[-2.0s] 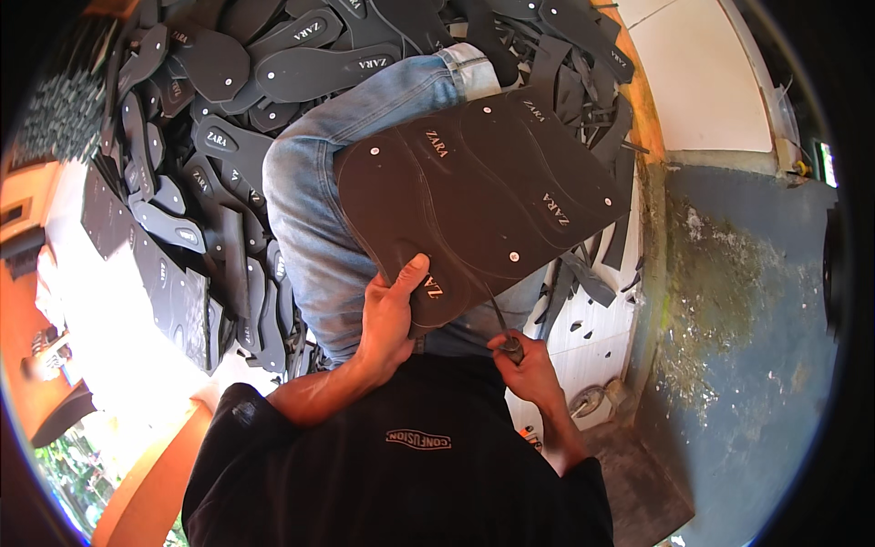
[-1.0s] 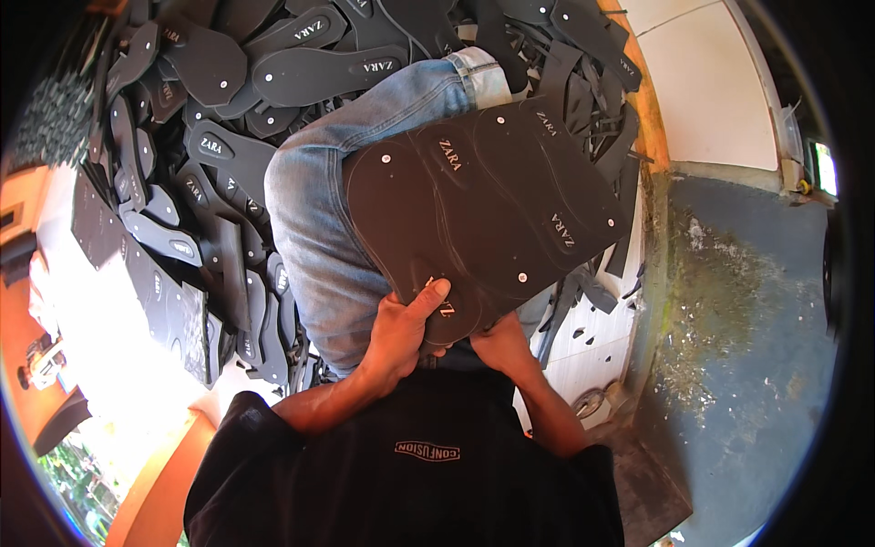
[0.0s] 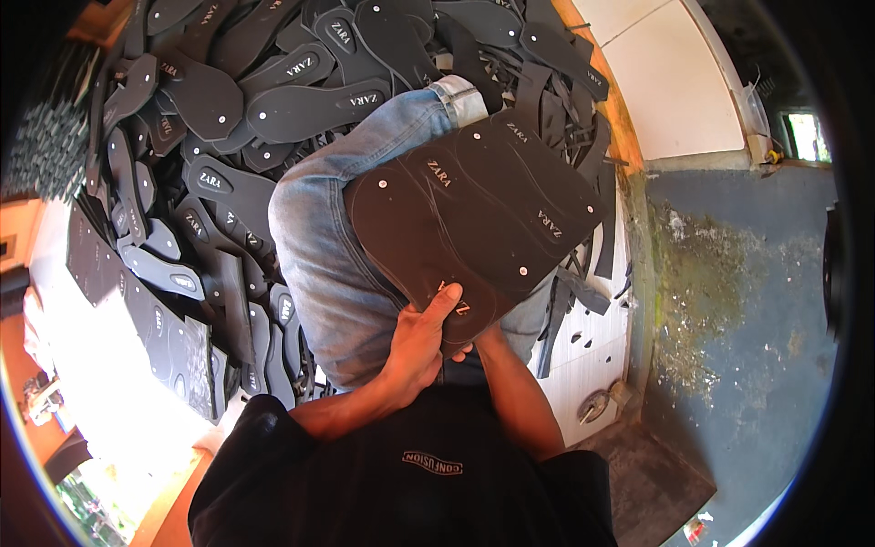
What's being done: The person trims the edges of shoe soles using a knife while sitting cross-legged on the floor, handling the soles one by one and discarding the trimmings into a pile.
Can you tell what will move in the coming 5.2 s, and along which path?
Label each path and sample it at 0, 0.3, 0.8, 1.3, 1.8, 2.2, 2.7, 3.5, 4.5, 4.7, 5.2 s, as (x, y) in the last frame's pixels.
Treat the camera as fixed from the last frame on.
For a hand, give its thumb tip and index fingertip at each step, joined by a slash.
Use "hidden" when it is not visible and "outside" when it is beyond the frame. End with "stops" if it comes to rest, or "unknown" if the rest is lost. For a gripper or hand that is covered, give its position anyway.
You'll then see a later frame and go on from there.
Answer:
black rubber sheet with sole outlines: (481, 219) (476, 226) (485, 236) (518, 222) (503, 193) (520, 192) (553, 172) (556, 161) stops
black ZARA shoe sole: hidden hidden hidden (389, 287) (363, 320) (376, 321) (383, 328) (401, 331) (418, 209) (449, 203) (465, 213)
dark-handled trimming knife: hidden hidden hidden (430, 196) (422, 210) (650, 251) (639, 259) (487, 301) (591, 225) (585, 248) (550, 301)
left hand: (455, 284)/(459, 299) (449, 288)/(453, 308) (424, 306)/(432, 327) (392, 339)/(403, 348) (335, 292)/(349, 277) (362, 235)/(359, 224) (378, 232)/(380, 248) (423, 246)/(420, 260) (478, 231)/(486, 229) (500, 216)/(509, 224) (507, 229)/(511, 235)
right hand: (434, 267)/(443, 246) (431, 254)/(440, 233) (426, 229)/(434, 211) (424, 210)/(435, 199) (377, 258)/(378, 261) (612, 246)/(609, 248) (619, 257)/(611, 266) (479, 305)/(495, 318) (523, 233)/(526, 256) (544, 258)/(545, 285) (536, 294)/(541, 320)

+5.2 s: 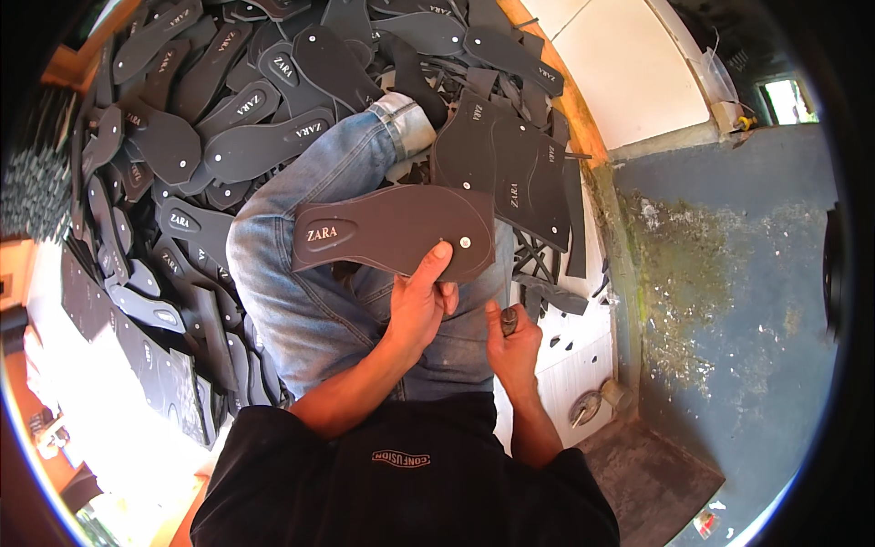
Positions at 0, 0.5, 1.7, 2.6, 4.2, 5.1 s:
black ZARA shoe sole: (396, 232) (390, 224) (384, 273) (377, 329) (348, 220) (378, 272)
dark-handled trimming knife: (509, 309) (494, 299) (489, 326) (447, 301) (487, 236) (474, 305)
left hand: (440, 243)/(449, 248) (435, 234)/(441, 236) (428, 301)/(429, 299) (310, 244)/(324, 250) (390, 237)/(395, 237) (420, 304)/(424, 301)
right hand: (491, 304)/(502, 329) (481, 300)/(490, 323) (478, 335)/(488, 350) (415, 334)/(428, 347) (432, 263)/(436, 281) (463, 319)/(474, 326)

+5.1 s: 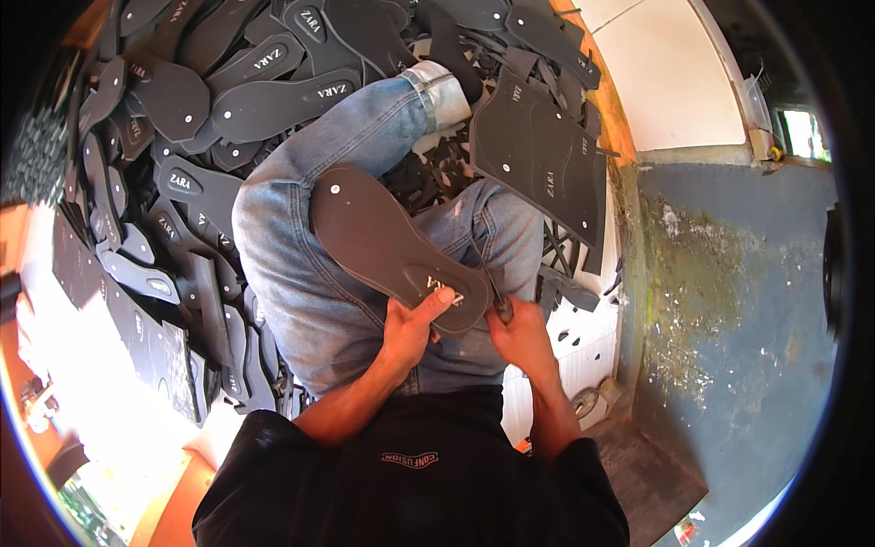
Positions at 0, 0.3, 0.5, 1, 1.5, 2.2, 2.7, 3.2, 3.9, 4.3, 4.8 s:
black ZARA shoe sole: (396, 250) (407, 237) (329, 81) outside stops
dark-handled trimming knife: (496, 295) (502, 264) (507, 250) (508, 236) (519, 238) (523, 237) (492, 262) (395, 245) (343, 227) (380, 205) (382, 203)
long shiny-bladed knife: hidden hidden hidden hidden (300, 361) (317, 370) (263, 375) (277, 253) (352, 220) (271, 211) (268, 216)
left hand: (447, 291)/(448, 287) (444, 309)/(440, 291) (345, 156)/(340, 132) (231, 290)/(237, 287) (274, 362)/(268, 354) (318, 398)/(302, 386) (279, 412)/(276, 404) (275, 308)/(288, 308) (306, 271)/(292, 254) (271, 277)/(278, 273) (273, 283)/(275, 275)
right hand: (484, 309)/(493, 317) (481, 279)/(489, 291) (484, 270)/(491, 291) (484, 263)/(495, 286) (493, 251)/(507, 270) (498, 253)/(511, 270) (473, 283)/(480, 281) (416, 285)/(403, 283) (382, 249)/(376, 263) (382, 244)/(382, 247) (389, 239)/(391, 246)

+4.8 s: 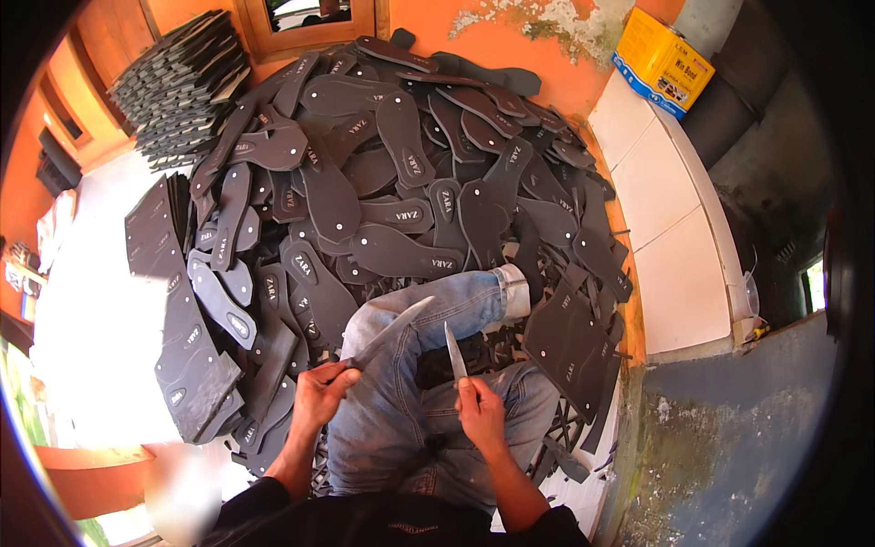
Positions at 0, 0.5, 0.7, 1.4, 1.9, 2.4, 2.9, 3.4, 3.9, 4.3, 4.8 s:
black rubber sheet with sole outlines: (569, 345) (569, 345) (569, 345) (569, 345) (569, 345) (569, 345) (569, 345) (564, 351) (511, 394) (494, 391) (495, 393)
dark-handled trimming knife: (457, 360) (454, 364) (462, 366) (431, 372) (441, 365) (428, 359) (551, 396) (545, 446) (557, 458) (522, 481) (500, 490)
long shiny-bladed knife: (383, 336) (379, 350) (364, 353) (389, 359) (369, 351) (369, 353) (305, 381) stops
left hand: (364, 381)/(363, 376) (366, 393)/(365, 387) (362, 386)/(357, 372) (367, 398)/(370, 403) (358, 398)/(357, 400) (355, 402)/(358, 401) (278, 371)/(271, 364) (544, 330)/(535, 333) (456, 429)/(459, 413) (451, 431)/(451, 419) unknown
right hand: (454, 384)/(451, 390) (450, 387)/(446, 392) (458, 392)/(445, 399) (442, 388)/(441, 391) (439, 387)/(440, 389) (424, 389)/(425, 394) (537, 413)/(528, 412) (521, 451)/(523, 449) (524, 471)/(527, 466) (499, 487)/(502, 484) (490, 506)/(488, 502)

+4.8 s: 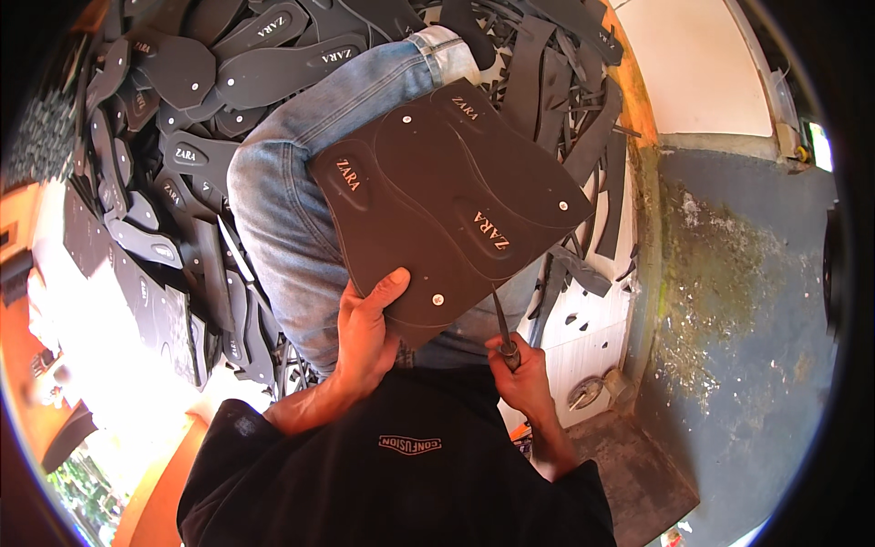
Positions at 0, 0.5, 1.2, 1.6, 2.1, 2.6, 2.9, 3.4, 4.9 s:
black rubber sheet with sole outlines: (443, 201) (445, 203) (437, 202) (433, 204) (425, 209) (417, 211) (418, 210) (430, 203) (480, 150)
dark-handled trimming knife: (503, 328) (491, 332) (480, 328) (473, 317) hidden hidden hidden hidden (361, 131)
right hand: (494, 354)/(491, 347) (485, 356)/(483, 353) (469, 335)/(470, 335) (461, 319)/(464, 316) (444, 305)/(447, 291) (431, 291)/(435, 263) (414, 264)/(421, 242) (390, 248)/(401, 231) (347, 177)/(354, 186)

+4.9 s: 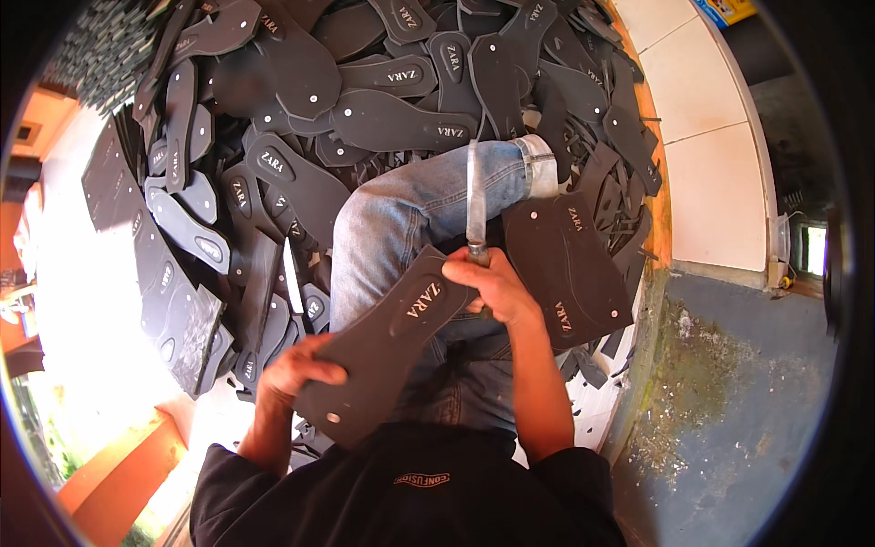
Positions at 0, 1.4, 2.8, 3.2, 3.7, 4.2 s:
black ZARA shoe sole: (383, 349) (476, 380) (501, 311) (480, 319) (434, 363) (445, 367)
dark-handled trimming knife: (476, 219) (517, 315) (556, 376) (594, 317) (512, 368) (505, 352)
left hand: (331, 364)/(357, 344) (498, 319)/(498, 323) (518, 347)/(524, 334) (497, 364)/(500, 351) (449, 272)/(446, 285) (478, 303)/(475, 310)
right hand: (456, 256)/(452, 263) (511, 323)/(520, 331) (545, 380)/(548, 397) (551, 341)/(544, 353) (494, 377)/(501, 391) (495, 357)/(507, 373)

